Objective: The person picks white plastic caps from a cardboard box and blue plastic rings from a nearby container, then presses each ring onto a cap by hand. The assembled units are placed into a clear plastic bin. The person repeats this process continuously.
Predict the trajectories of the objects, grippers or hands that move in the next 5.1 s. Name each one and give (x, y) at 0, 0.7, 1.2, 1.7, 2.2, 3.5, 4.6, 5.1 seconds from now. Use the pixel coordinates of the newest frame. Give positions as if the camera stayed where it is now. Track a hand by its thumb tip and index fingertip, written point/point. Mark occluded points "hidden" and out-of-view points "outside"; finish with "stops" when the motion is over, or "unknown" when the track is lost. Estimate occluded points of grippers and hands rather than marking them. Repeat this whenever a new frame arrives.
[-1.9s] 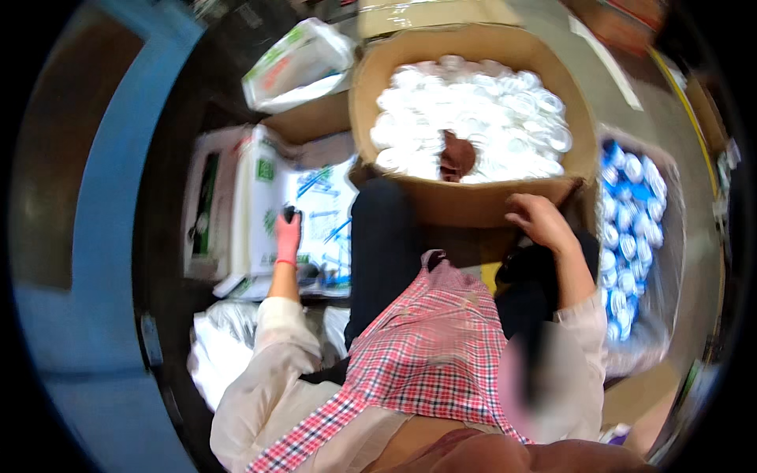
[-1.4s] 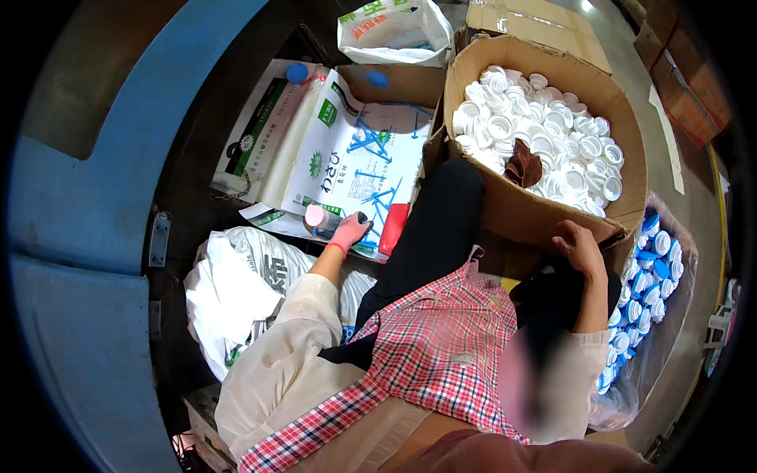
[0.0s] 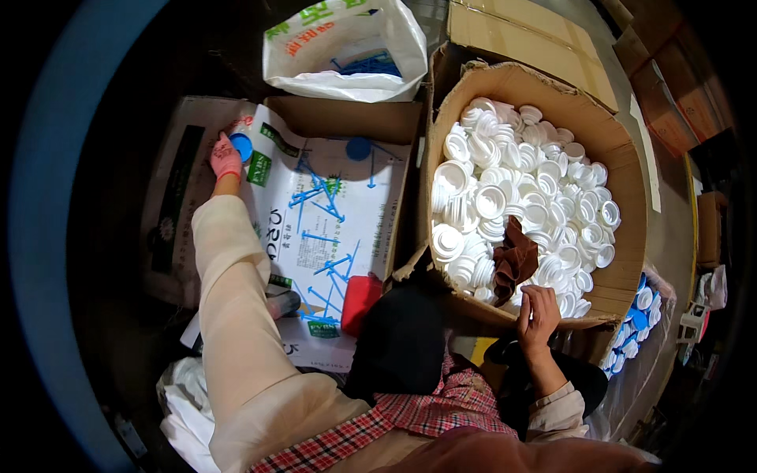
brown cloth: (513, 258) (513, 258) (513, 258) (507, 263) (568, 274) (581, 300) (560, 305) (569, 306)
blue plastic lid: (239, 148) (367, 161) (383, 161) (378, 174) (609, 293) (520, 253) (629, 293) (634, 268)
blue plastic lid: (358, 148) (358, 148) (407, 157) (445, 178) (656, 365) (536, 271) stops
left hand: (245, 143)/(231, 127) (367, 164)/(363, 161) (371, 159)/(370, 158) (351, 178)/(344, 164) (572, 241)/(569, 234) (489, 242)/(498, 209) (590, 235)/(596, 217) (578, 185)/(613, 212)
right hand: (528, 297)/(528, 291) (521, 301)/(522, 296) (520, 308)/(521, 301) (509, 282)/(514, 263) (578, 278)/(584, 264) (593, 295)/(594, 282) (566, 291)/(563, 280) (609, 254)/(609, 245)

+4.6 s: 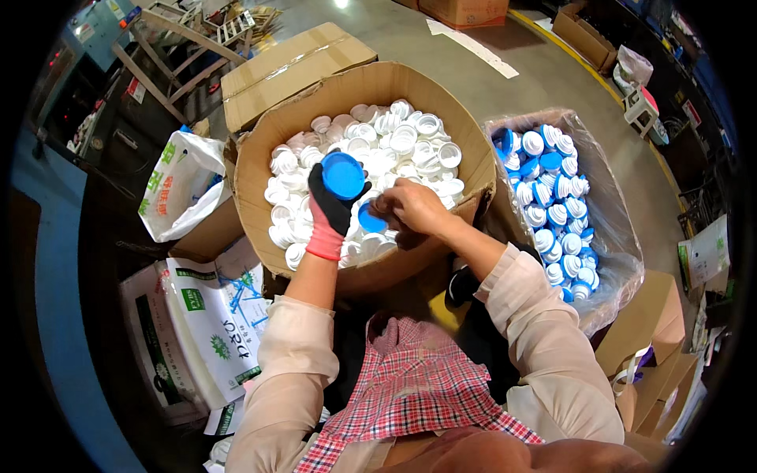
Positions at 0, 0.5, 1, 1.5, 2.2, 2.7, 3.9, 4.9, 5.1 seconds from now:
brown cloth: (402, 225) (415, 216) stops
blue plastic lid: (343, 175) (322, 171) (344, 181) (363, 192) (360, 185) (366, 182) (394, 179) (572, 260) hidden
white plastic cap: hidden hidden (389, 157) (402, 204) (385, 183) (380, 185) (394, 186) (573, 263) hidden
left hand: (331, 170)/(342, 153) (285, 159)/(330, 142) (310, 166)/(351, 148) (328, 164)/(359, 174) (342, 172)/(373, 149) (396, 203)/(374, 158) (375, 188)/(380, 174) (374, 180)/(381, 177) (355, 171)/(363, 168)
right hand: (396, 212)/(388, 208) (458, 149)/(453, 144) (406, 162)/(417, 155) (420, 221)/(392, 207) (394, 216)/(382, 164) (389, 212)/(380, 166) (402, 181)/(398, 157) (581, 242)/(581, 246) (568, 208)/(571, 204)

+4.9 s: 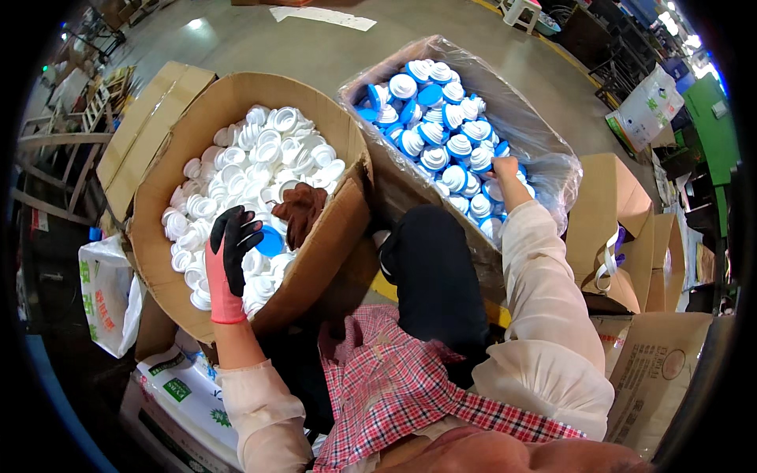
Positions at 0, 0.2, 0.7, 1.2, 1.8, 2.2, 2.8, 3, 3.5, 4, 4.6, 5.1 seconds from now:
blue plastic lid: (269, 241) (269, 241) (275, 235) (177, 245) (183, 253) (206, 241) (213, 233) (208, 235) (202, 240) (194, 246) (191, 248) (217, 224)
white plastic cap: hidden hidden hidden (260, 182) (222, 197) (258, 199) (262, 252) (256, 262) (238, 217) (217, 239) (217, 239) (236, 226)
left hand: (233, 220)/(242, 209) (212, 221)/(222, 210) (196, 228)/(199, 217) (179, 251)/(177, 226) (160, 252)/(183, 215) (175, 235)/(214, 222) (169, 239)/(195, 202) (169, 243)/(196, 196) (176, 242)/(193, 201) (202, 245)/(196, 207) (220, 248)/(194, 205) (238, 241)/(217, 208)
right hand: (495, 159)/(498, 162) (465, 134)/(466, 128) (275, 222)/(277, 214) (257, 191)/(266, 175) (243, 208)/(220, 170) (281, 222)/(242, 185) (282, 248)/(251, 242) (282, 264)/(243, 251) (252, 246)/(224, 189) (237, 263)/(202, 220) (237, 262)/(203, 220) (237, 227)/(229, 197)

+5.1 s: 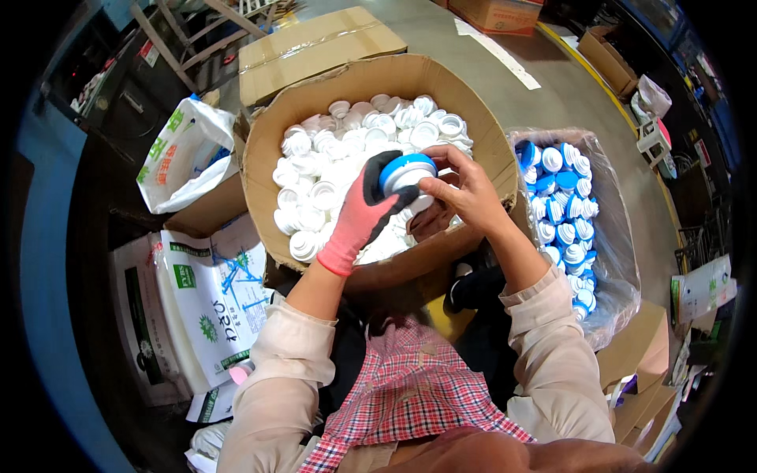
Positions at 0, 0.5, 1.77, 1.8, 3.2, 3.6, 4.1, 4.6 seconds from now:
blue plastic lid: (407, 171) (411, 184) (405, 158) (406, 156) (404, 176) (404, 178) (587, 277) (571, 284)
white plastic cap: (413, 184) (416, 196) (406, 163) (406, 160) (412, 177) (407, 184) (588, 277) (571, 283)
left hand: (407, 197)/(400, 159) (401, 202)/(396, 175) (382, 168)/(397, 162) (382, 167)/(396, 160) (362, 160)/(407, 180) (378, 185)/(382, 179) (414, 228)/(419, 216) (419, 234)/(419, 221)
right hand: (421, 186)/(420, 158) (419, 193)/(423, 174) (427, 163)/(421, 154) (428, 164)/(422, 155) (412, 210)/(411, 150) (416, 216)/(423, 159) (578, 285)/(593, 266) (543, 303)/(544, 288)

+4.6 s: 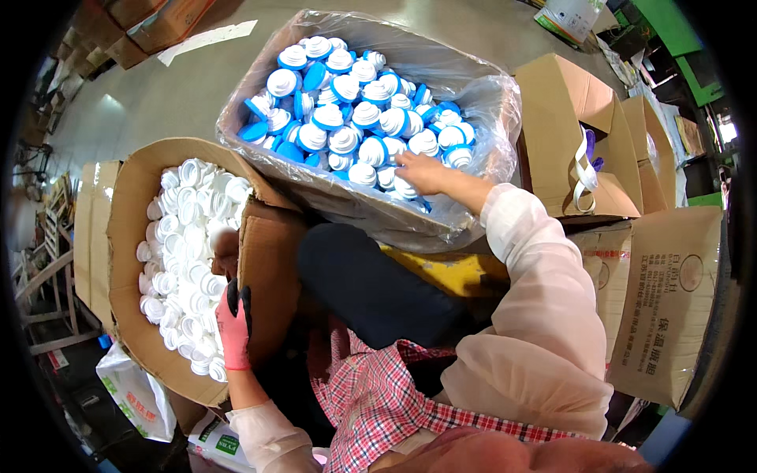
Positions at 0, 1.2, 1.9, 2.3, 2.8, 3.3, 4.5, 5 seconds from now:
blue plastic lid: hidden hidden hidden hidden hidden hidden (224, 416) (233, 398)
left hand: (243, 294)/(236, 282) (220, 317)/(215, 304) (245, 334)/(234, 325) (236, 340)/(223, 327) (233, 327)/(224, 313) (241, 310)/(227, 299) (259, 424)/(257, 424) (246, 398)/(226, 397)
right hand: (416, 188)/(403, 176) (335, 319)/(341, 316) (254, 315)/(249, 313) (266, 327)/(259, 322) (272, 332)/(270, 324) (276, 317)/(269, 307) (255, 325)/(244, 325) (244, 348)/(240, 332)

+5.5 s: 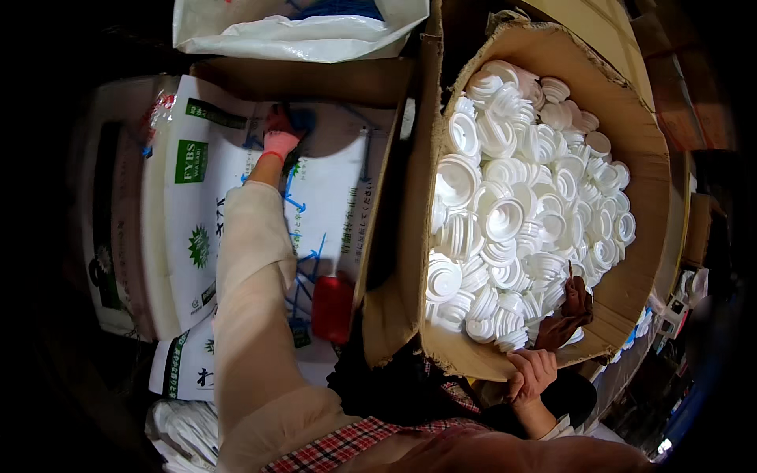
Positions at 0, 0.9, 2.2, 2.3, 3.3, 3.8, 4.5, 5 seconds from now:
brown cloth: (567, 315) (547, 297) (594, 317) (535, 329) (542, 346) stops
blue plastic lid: (291, 123) (502, 269) (585, 275) (585, 237) (615, 320) (607, 326) (621, 331) (620, 341)
blue plastic lid: (303, 119) (506, 317) (493, 288) stops
white plastic cap: hidden hidden hidden hidden (626, 311) (605, 362) (638, 371) (634, 377)
left hand: (305, 130)/(286, 109) (495, 295)/(519, 239) (608, 285)/(598, 272) (619, 271)/(609, 228) (645, 316)/(649, 305) (620, 345)/(644, 296) (652, 331)/(663, 321) (647, 359)/(658, 324)
right hand: (511, 372)/(513, 357) (563, 302)/(567, 283) (578, 332)/(593, 322) (548, 328)/(558, 312) (625, 323)/(631, 319) (591, 370)/(603, 360) (628, 397)/(651, 341) (607, 386)/(656, 368)

